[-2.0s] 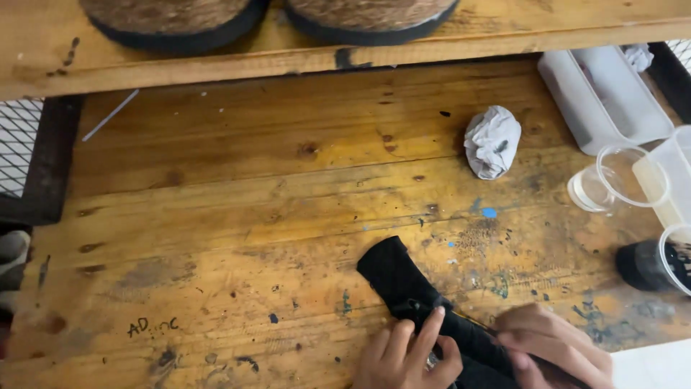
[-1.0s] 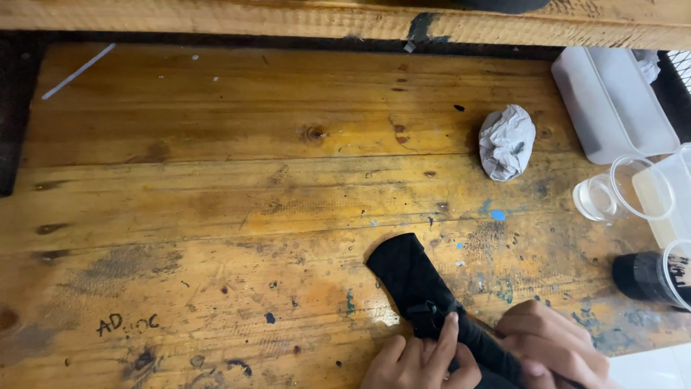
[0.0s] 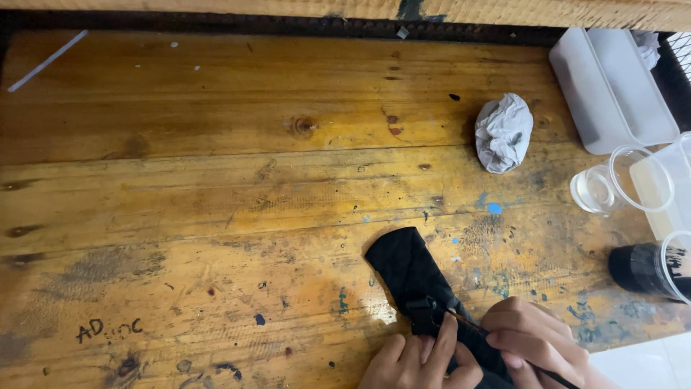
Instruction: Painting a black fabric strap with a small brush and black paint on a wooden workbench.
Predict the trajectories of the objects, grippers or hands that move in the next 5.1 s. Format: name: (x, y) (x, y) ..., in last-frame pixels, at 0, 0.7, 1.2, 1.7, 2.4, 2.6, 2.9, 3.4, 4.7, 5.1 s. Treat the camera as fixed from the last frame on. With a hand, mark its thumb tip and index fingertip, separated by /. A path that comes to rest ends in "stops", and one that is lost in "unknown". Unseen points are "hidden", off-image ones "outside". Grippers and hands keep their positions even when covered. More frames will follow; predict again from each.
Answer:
small black paintbrush: (525, 361) (520, 364) (513, 361) (521, 357) (527, 349) (530, 350) (543, 346) (531, 345) (525, 349) (523, 348)
right hand: (508, 355)/(490, 339) (499, 355)/(486, 342) (495, 351)/(482, 336) (505, 350)/(491, 336) (506, 339)/(493, 332) (513, 340)/(495, 336) (527, 339)/(510, 332) (507, 331)/(491, 326) (509, 354)/(501, 335) (510, 352)/(500, 336)

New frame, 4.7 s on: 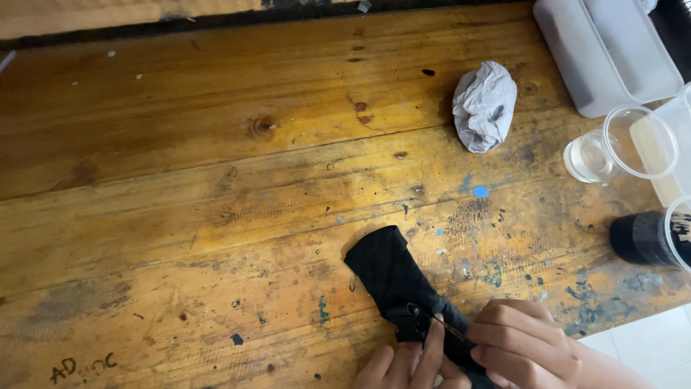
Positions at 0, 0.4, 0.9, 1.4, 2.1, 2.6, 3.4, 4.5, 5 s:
black fabric strap with buckle: (441, 318) (441, 317) (441, 318) (441, 318) (440, 318) (441, 318) (442, 322) (450, 328) (458, 334)
small black paintbrush: (503, 365) (501, 364) (497, 365) (503, 366) (502, 366) (501, 372) (506, 357) (515, 373) (526, 381)
left hand: (439, 349)/(440, 368) (436, 355)/(439, 371) (438, 355)/(439, 372) (433, 353)/(438, 368) (435, 356)/(438, 366) (438, 356)/(437, 372) (436, 353)/(440, 373) (446, 357)/(443, 383) (450, 355)/(450, 388)
right hand: (486, 373)/(478, 350) (486, 371)/(477, 350) (483, 366)/(472, 347) (486, 372)/(478, 349) (483, 370)/(477, 350) (479, 371)/(475, 354) (482, 344)/(469, 334) (497, 370)/(484, 353) (506, 377)/(490, 357)

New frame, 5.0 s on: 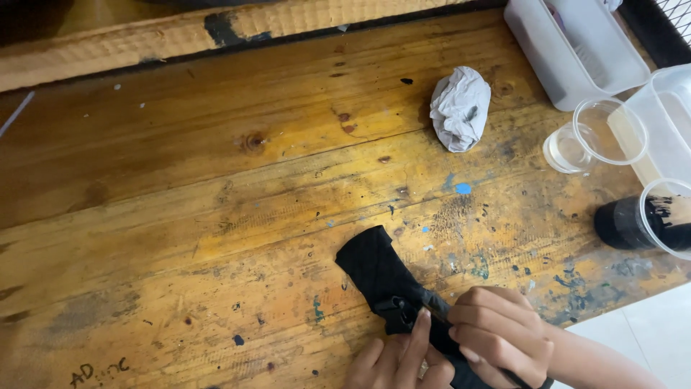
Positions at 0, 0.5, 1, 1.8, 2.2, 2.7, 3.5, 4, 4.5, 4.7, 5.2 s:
black fabric strap with buckle: (434, 320) (437, 325) (437, 326) (440, 330) (460, 352) (463, 355) (444, 340) (429, 329) (425, 327) (427, 328) (430, 328)
small black paintbrush: (488, 354) (498, 359) (501, 358) (508, 367) outside (507, 347) outside outside outside outside outside
left hand: (427, 340)/(428, 371) (435, 339)/(428, 364) (432, 342)/(427, 365) (432, 342)/(427, 365) (445, 360)/(442, 372) (436, 373)/(454, 385) (412, 343)/(421, 339) (408, 337)/(407, 327) (406, 337)/(406, 324) (405, 337)/(405, 324) (412, 341)/(411, 328)
right hand: (469, 351)/(457, 336) (483, 360)/(468, 340) (483, 359)/(468, 340) (491, 369)/(475, 345) outside/(503, 382) (465, 351)/(479, 334) outside outside outside outside outside

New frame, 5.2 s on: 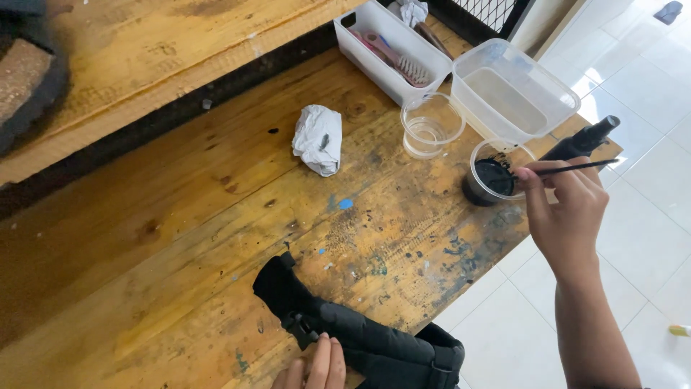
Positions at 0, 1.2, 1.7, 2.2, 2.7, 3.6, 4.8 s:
black fabric strap with buckle: (354, 334) (332, 339) (334, 336) (327, 331) (338, 339) (370, 319) (362, 362)
small black paintbrush: (555, 170) (399, 318) (401, 321) (400, 334) (405, 356) (484, 357) (474, 388)
left hand: (341, 352)/(336, 341) (321, 351)/(330, 354) (322, 358)/(332, 361) (329, 359)/(331, 355) (327, 353)/(330, 351) (364, 366)/(324, 374) outside/(353, 382)
right hand: (523, 165)/(527, 182) (366, 323)/(349, 330) (355, 328)/(342, 332) (355, 336)/(345, 336) (375, 349)/(364, 340) (427, 374)/(466, 341) (392, 385)/(483, 372)

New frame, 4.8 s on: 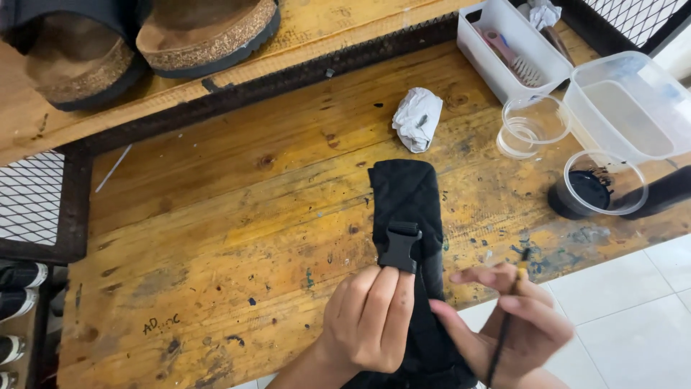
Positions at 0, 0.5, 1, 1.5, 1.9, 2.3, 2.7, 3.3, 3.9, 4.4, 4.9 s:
black fabric strap with buckle: (417, 268) (411, 271) (418, 264) (412, 256) (407, 268) (410, 278) (410, 281) (424, 283) (426, 281) (425, 279) (431, 280)
small black paintbrush: (505, 324) (478, 301) (502, 335) (478, 324) (467, 325) (460, 333) (460, 332) (466, 340) (465, 339) (459, 338) (475, 333)
left hand: (405, 279)/(408, 273) (366, 258)/(394, 254) (390, 273)/(404, 261) (387, 273)/(399, 265) (381, 270)/(389, 255) (388, 263)/(391, 255) (388, 266)/(391, 257) (396, 298)/(408, 281) (397, 301)/(413, 282) (404, 301)/(412, 282) (409, 301)/(416, 281)
right hand: (432, 307)/(518, 308) (421, 281)/(482, 280) (497, 334)/(494, 326) (471, 333)/(463, 312) (464, 333)/(443, 317) (449, 330)/(439, 320) (442, 326)/(440, 326) (448, 322)/(444, 330) (451, 318)/(450, 336) (441, 324)/(442, 333) (460, 330)/(458, 323)

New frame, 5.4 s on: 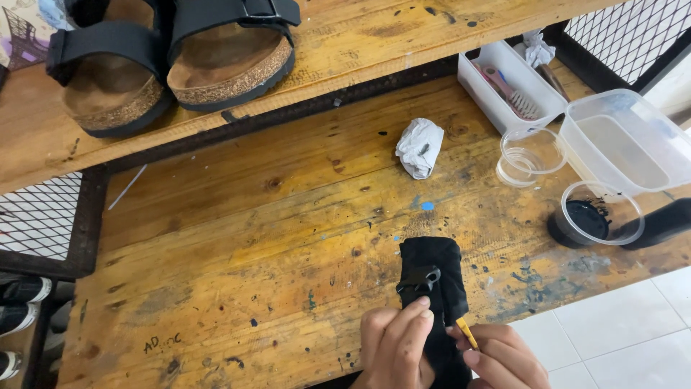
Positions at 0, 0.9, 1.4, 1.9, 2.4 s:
small black paintbrush: (485, 363) (465, 370) (461, 369) (453, 368) (447, 370)
left hand: (423, 321)/(430, 314) (426, 315)/(418, 304) (416, 307)/(419, 303) (410, 306)/(418, 301) (410, 304)/(413, 301)
right hand: (470, 355)/(472, 366) (444, 354)/(448, 360) (443, 361)/(437, 354) (448, 374)/(429, 348) (441, 378)/(425, 351)

